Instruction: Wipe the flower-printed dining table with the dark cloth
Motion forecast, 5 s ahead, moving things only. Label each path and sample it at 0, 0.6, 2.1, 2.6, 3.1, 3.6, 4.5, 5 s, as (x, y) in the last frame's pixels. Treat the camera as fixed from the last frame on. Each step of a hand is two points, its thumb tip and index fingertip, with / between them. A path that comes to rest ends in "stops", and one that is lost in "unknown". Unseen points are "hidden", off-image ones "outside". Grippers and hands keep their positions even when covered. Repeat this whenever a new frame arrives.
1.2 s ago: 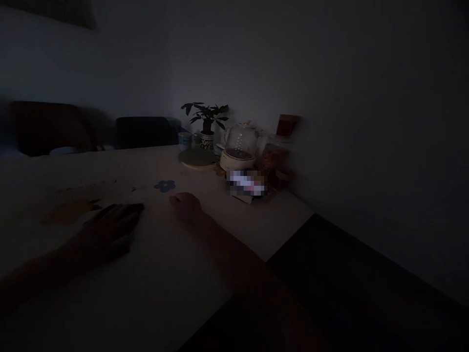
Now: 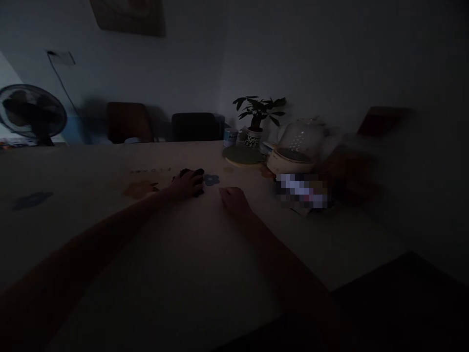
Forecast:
dark cloth: (191, 181) (184, 243) hidden hidden (166, 197) (227, 202) hidden hidden
left hand: (199, 189)/(203, 187) (200, 272)/(208, 240) unknown
right hand: (220, 189)/(223, 201) (238, 177)/(235, 190) (244, 183)/(239, 194) (233, 190)/(234, 196) (234, 192)/(233, 197) (240, 188)/(237, 192) (239, 190)/(239, 195) (235, 191)/(238, 195)

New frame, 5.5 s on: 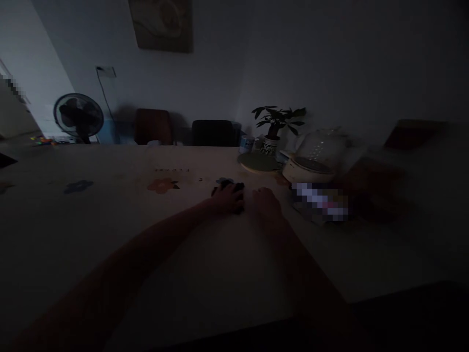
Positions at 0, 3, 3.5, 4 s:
dark cloth: (229, 193) hidden hidden (194, 173)
right hand: (255, 192)/(254, 196) (258, 204)/(255, 204) (248, 202)/(246, 202) (245, 200)/(243, 204)

